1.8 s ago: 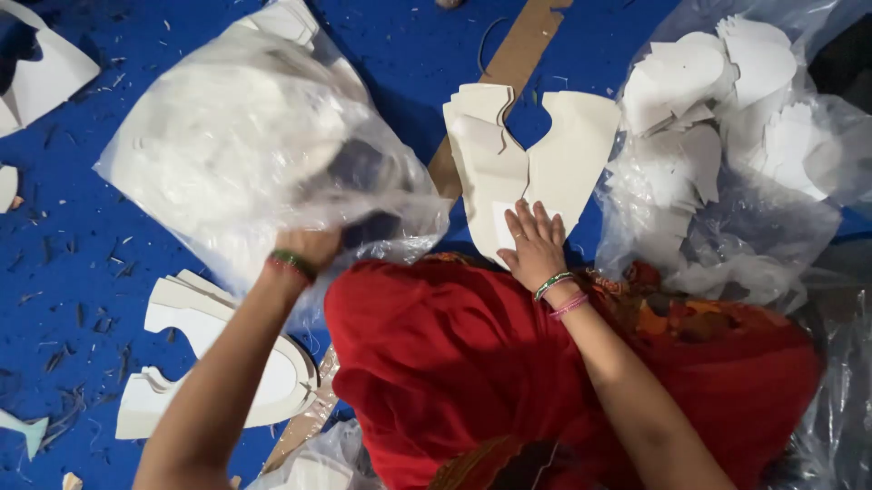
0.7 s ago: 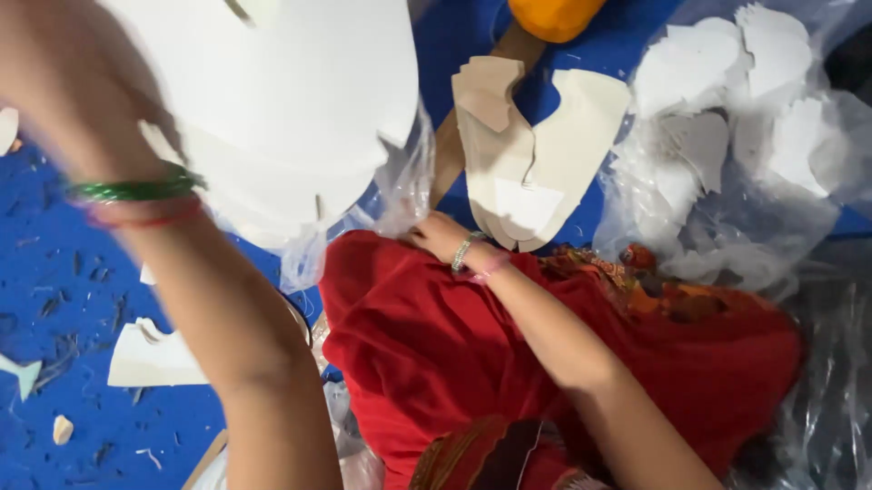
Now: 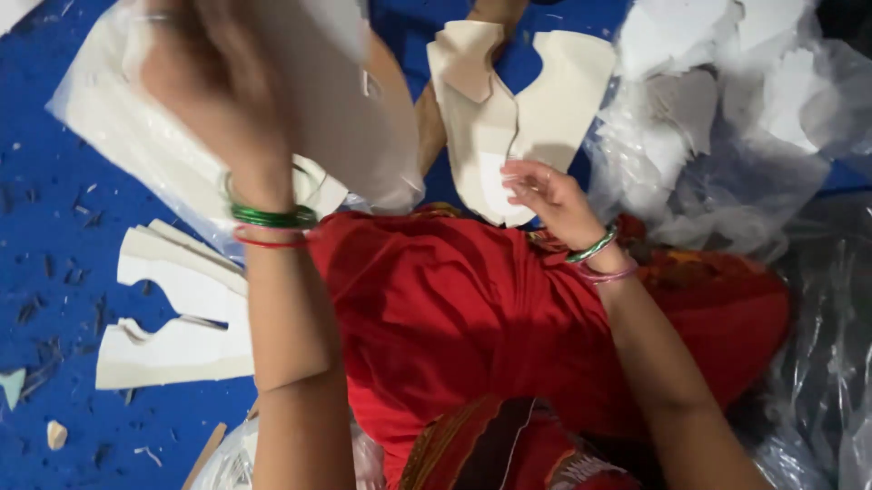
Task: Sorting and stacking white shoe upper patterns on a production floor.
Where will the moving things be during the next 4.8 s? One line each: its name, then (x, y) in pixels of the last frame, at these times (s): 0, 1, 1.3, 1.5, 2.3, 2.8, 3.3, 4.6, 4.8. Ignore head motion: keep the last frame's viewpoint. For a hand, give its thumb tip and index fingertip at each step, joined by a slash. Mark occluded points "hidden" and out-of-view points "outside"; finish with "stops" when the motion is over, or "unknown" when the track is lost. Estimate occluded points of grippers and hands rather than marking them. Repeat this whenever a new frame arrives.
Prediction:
cream shoe upper pattern: (307, 75) (553, 112) (523, 122) (522, 118) (522, 157) stops
small white toe piece: hidden hidden hidden hidden (703, 115) (575, 128) (526, 201) (516, 212) (517, 212)
left hand: outside/(218, 9) (513, 88)/(468, 15) (483, 151)/(459, 85) (467, 152)/(469, 100) (492, 154)/(493, 114) (557, 139)/(570, 115) (516, 196)/(510, 188) (504, 206)/(489, 187) (505, 207)/(492, 191)
right hand: (516, 190)/(507, 168) (586, 120)/(611, 82) (541, 163)/(591, 122) (538, 157)/(587, 117) (721, 113)/(716, 117) (604, 115)/(594, 109) (548, 203)/(555, 190) (537, 210)/(544, 199) (537, 210)/(544, 200)

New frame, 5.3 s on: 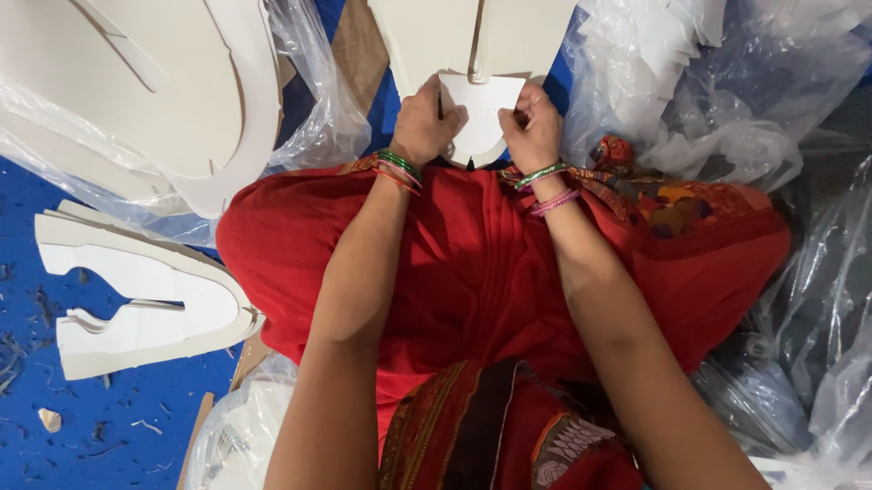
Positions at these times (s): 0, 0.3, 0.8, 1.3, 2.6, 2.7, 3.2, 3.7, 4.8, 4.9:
cream shoe upper pattern: (136, 61) (136, 61) (136, 61) (136, 61) (323, 18) (414, 15) (459, 21) outside stops
left hand: (462, 110)/(443, 86) (458, 107)/(435, 74) (457, 108)/(435, 72) (459, 106)/(458, 76) (353, 7)/outside (410, 13)/outside (405, 45)/outside (424, 33)/outside (482, 46)/(506, 9) (482, 47)/(507, 10)
right hand: (503, 107)/(511, 94) (501, 105)/(511, 95) (500, 108)/(511, 92) (489, 124)/(469, 91) (517, 65)/(491, 14) (554, 57)/outside (512, 69)/(519, 33) outside outside outside

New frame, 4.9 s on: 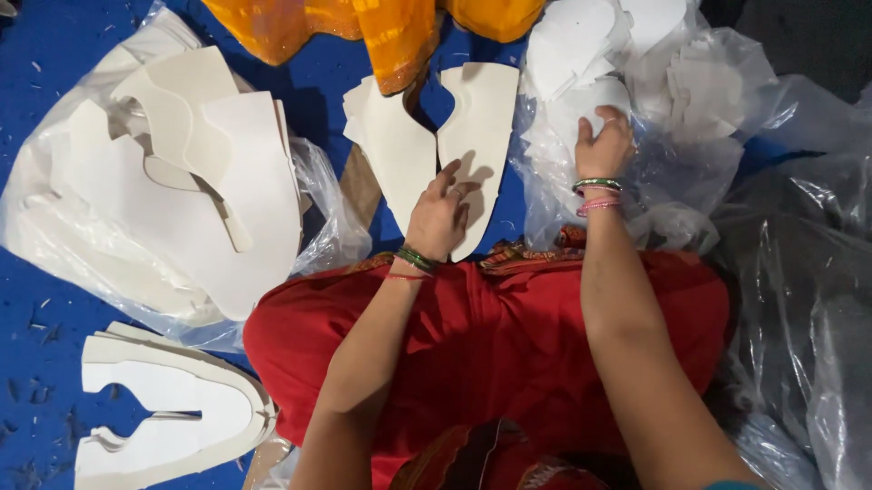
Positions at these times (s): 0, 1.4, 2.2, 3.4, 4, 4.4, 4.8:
small white toe piece: (595, 106) (467, 199) (465, 242) (467, 246) (467, 247) (468, 245) (467, 238)
left hand: (463, 209)/(477, 184) (451, 192)/(446, 181) (447, 235)/(432, 228) (449, 242)/(431, 220) (447, 241)/(428, 217) (453, 240)/(424, 219) (455, 247)/(448, 221)
right hand: (584, 119)/(602, 105) (498, 193)/(496, 179) (487, 236)/(489, 227) (489, 241)/(494, 231) (485, 241)/(491, 231) (483, 241)/(494, 215) (482, 234)/(485, 208)

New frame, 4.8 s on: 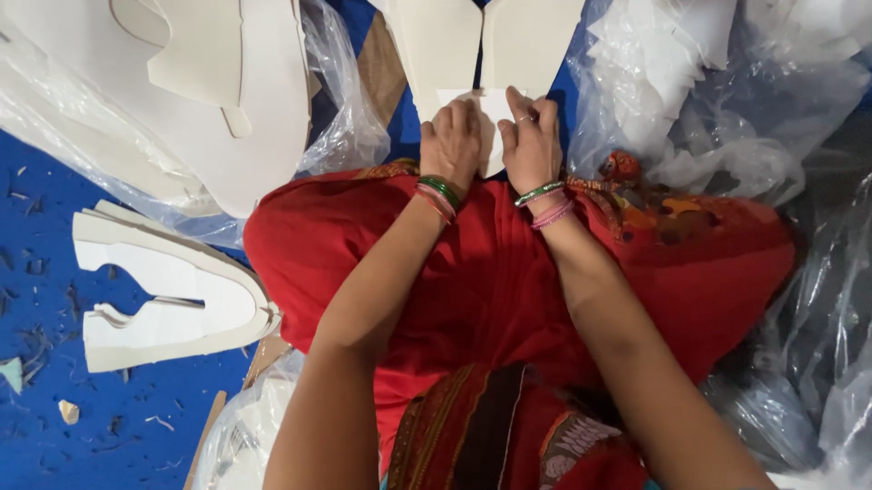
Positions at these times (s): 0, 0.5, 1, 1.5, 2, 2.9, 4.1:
cream shoe upper pattern: hidden (208, 32) outside outside (493, 49) (490, 40) (505, 52)
left hand: (469, 137)/(465, 103) (400, 41)/(403, 13) outside outside (436, 22)/outside (428, 74)/(422, 17) (495, 122)/(491, 70)
right hand: (503, 125)/(513, 91) (472, 157)/(469, 116) (475, 150)/(474, 106) outside (562, 57)/outside (543, 92)/(549, 44) (711, 7)/(720, 2)

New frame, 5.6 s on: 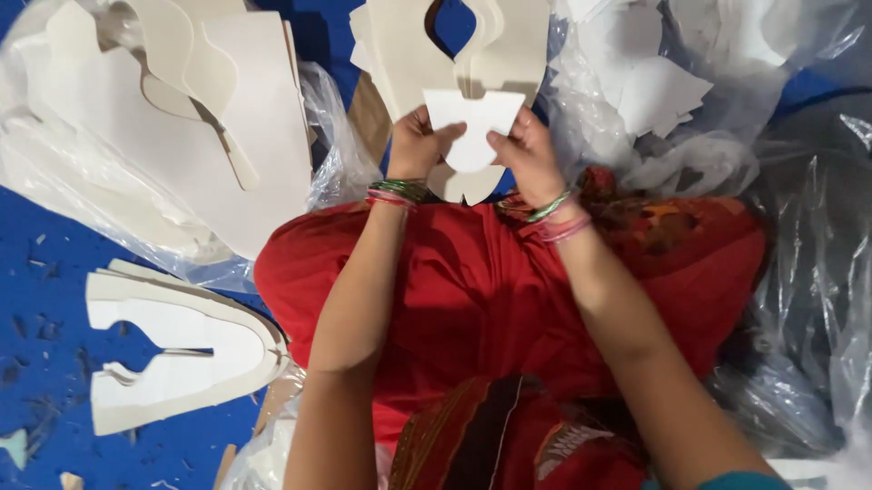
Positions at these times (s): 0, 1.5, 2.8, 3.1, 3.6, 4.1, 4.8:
small white toe piece: (471, 128) (455, 163) stops
left hand: (460, 121)/(454, 120) (444, 164)/(424, 139) (449, 157)/(418, 128) (446, 158)/(419, 128) (446, 160)/(421, 130) (451, 158)/(422, 133) (449, 162)/(412, 126)
right hand: (498, 125)/(491, 107) (477, 163)/(487, 138) (477, 157)/(488, 134) (475, 157)/(486, 140) (476, 159)/(487, 141) (477, 159)/(487, 141) (473, 161)/(505, 111)

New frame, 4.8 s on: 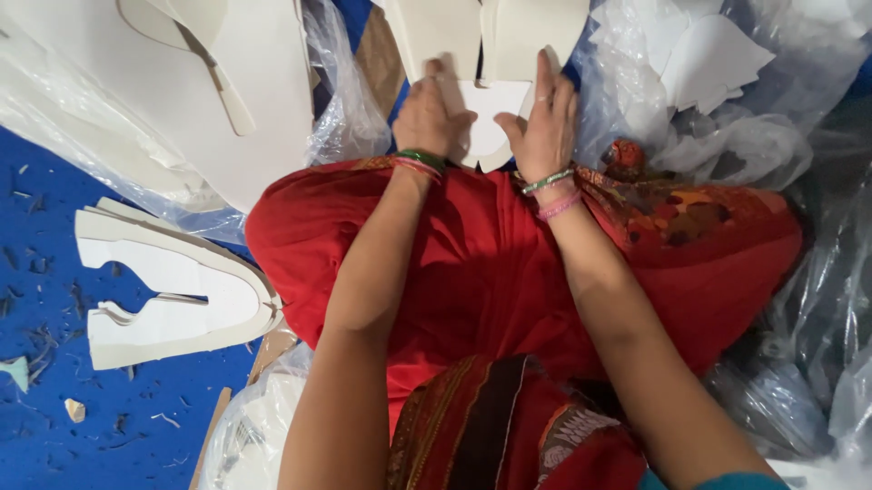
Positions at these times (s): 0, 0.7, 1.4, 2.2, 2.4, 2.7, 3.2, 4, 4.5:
cream shoe upper pattern: hidden hidden (381, 54) (438, 53) (405, 25) (280, 35) (366, 74) (516, 10) (490, 45)
left hand: (471, 117)/(433, 71) (246, 140)/(160, 130) (392, 37)/(356, 19) (197, 62)/(107, 26) (365, 90)/outside (269, 80)/(233, 35) (381, 128)/(365, 73) (449, 0)/outside (435, 75)/(443, 35)
right hand: (497, 118)/(540, 62) (467, 150)/(467, 99) (410, 67)/(386, 44) (485, 48)/(471, 16) (446, 53)/outside (523, 41)/outside (394, 56)/(396, 11) (550, 40)/outside (529, 98)/(554, 59)

